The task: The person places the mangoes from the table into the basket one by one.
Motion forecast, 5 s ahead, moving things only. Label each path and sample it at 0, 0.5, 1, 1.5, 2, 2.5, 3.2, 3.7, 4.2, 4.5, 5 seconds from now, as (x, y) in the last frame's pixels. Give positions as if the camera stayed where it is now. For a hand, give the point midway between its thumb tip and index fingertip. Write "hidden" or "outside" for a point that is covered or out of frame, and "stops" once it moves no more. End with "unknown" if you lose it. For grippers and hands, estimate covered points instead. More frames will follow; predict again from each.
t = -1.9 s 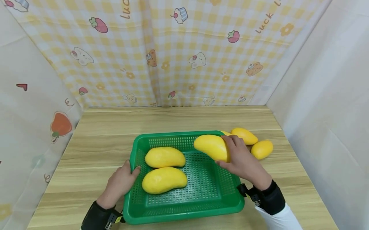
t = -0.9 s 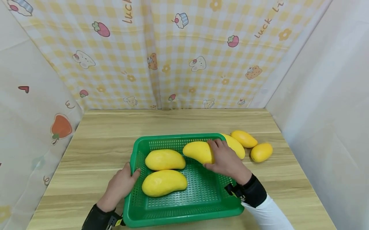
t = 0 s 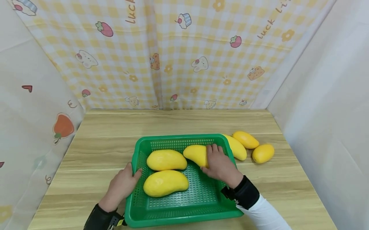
right hand: (203, 158) (202, 160) (201, 162) (200, 163) (200, 163) (203, 161) (228, 146) (254, 146) (263, 151) (262, 152) (264, 155)

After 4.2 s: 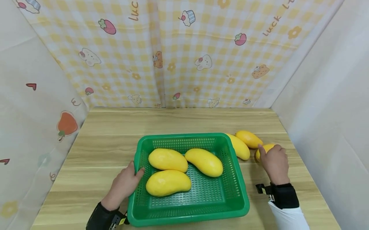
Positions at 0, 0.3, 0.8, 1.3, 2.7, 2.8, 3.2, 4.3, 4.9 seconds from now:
small orange-yellow mango: (265, 152) (265, 151) (267, 149) (267, 147) (275, 141) (272, 139) (261, 137) (221, 147) (206, 160)
right hand: (267, 151) (266, 152) (268, 155) (267, 155) (274, 147) (272, 144) (261, 140) (222, 150) (207, 163)

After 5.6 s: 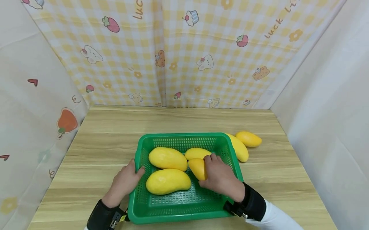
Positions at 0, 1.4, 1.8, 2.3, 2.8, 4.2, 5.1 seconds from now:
small orange-yellow mango: (199, 169) (193, 174) (192, 175) (199, 178) stops
large yellow mango: (238, 148) (238, 148) (238, 148) (238, 148) (238, 148) (234, 141) (233, 141)
right hand: (201, 173) (195, 181) (194, 181) (198, 174) (214, 154) (233, 142) (232, 141)

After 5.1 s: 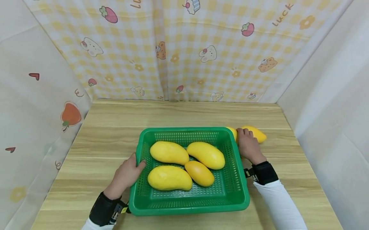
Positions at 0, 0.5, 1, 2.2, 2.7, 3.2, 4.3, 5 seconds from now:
large yellow mango: (234, 137) (237, 140) (246, 141) (234, 142) (214, 152) (204, 158) (181, 179) (171, 189)
right hand: (236, 136) (239, 139) (249, 142) (236, 143) (217, 153) (207, 159) (183, 181) (170, 192)

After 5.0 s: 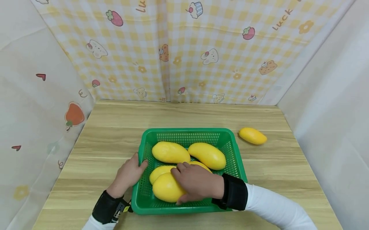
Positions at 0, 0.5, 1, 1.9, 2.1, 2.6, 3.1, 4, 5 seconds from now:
large yellow mango: (174, 188) (166, 192) stops
right hand: (173, 191) (162, 192) (160, 188) (158, 189) (161, 185) (185, 160) (220, 138) (245, 135) (254, 140)

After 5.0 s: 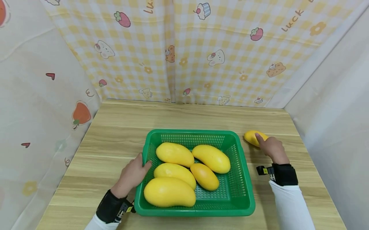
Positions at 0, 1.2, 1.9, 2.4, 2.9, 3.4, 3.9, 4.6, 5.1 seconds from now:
small orange-yellow mango: (256, 139) (256, 136) (260, 133) (252, 135) (233, 154) (222, 171) (215, 187) (212, 196) (210, 197)
right hand: (260, 144) (254, 140) (258, 140) (251, 140) (235, 157) (225, 173) (218, 188) (215, 196) (211, 196)

